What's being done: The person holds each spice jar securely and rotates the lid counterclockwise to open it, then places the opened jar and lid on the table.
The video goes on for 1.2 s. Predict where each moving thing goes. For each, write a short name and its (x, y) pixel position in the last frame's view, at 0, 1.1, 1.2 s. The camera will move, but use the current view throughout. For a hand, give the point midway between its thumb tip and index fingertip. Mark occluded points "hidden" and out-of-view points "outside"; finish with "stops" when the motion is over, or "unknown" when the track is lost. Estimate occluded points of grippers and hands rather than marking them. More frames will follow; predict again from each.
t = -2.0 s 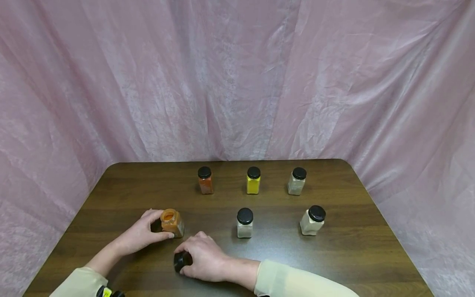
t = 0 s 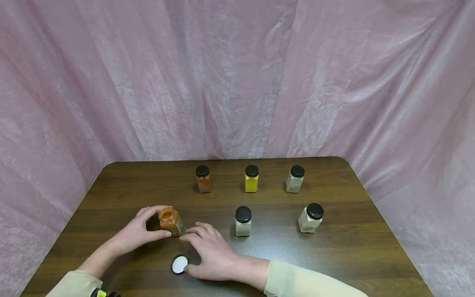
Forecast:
left hand: (169, 219) (148, 194) (150, 195)
right hand: (181, 252) (218, 212) (226, 207)

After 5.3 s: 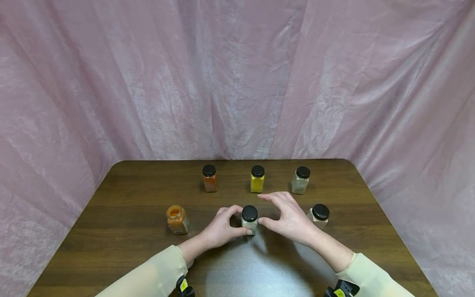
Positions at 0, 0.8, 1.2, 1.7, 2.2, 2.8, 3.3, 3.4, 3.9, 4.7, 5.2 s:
right hand: (256, 207) (247, 209) (246, 211) (243, 215) (243, 216) (244, 215) (244, 214) (244, 214) (244, 207) (246, 213) (245, 215)

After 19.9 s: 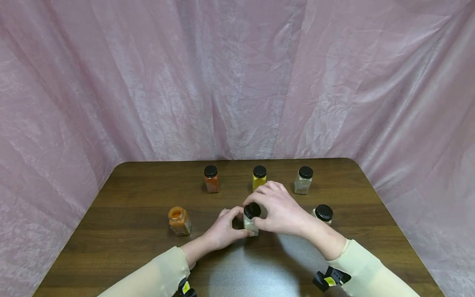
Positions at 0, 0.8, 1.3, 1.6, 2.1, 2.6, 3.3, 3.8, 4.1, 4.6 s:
black jar lid with white liner: (252, 210) (261, 203) (266, 203) (273, 208) (277, 225) (262, 253) (254, 261) stops
left hand: (249, 224) (250, 223) (247, 221) (241, 222) (231, 230) (230, 244) (225, 254) (225, 253) (227, 250) (228, 238)
right hand: (248, 212) (256, 204) (262, 203) (267, 206) (271, 224) (258, 250) (250, 257) (257, 258) (259, 258) (277, 237)

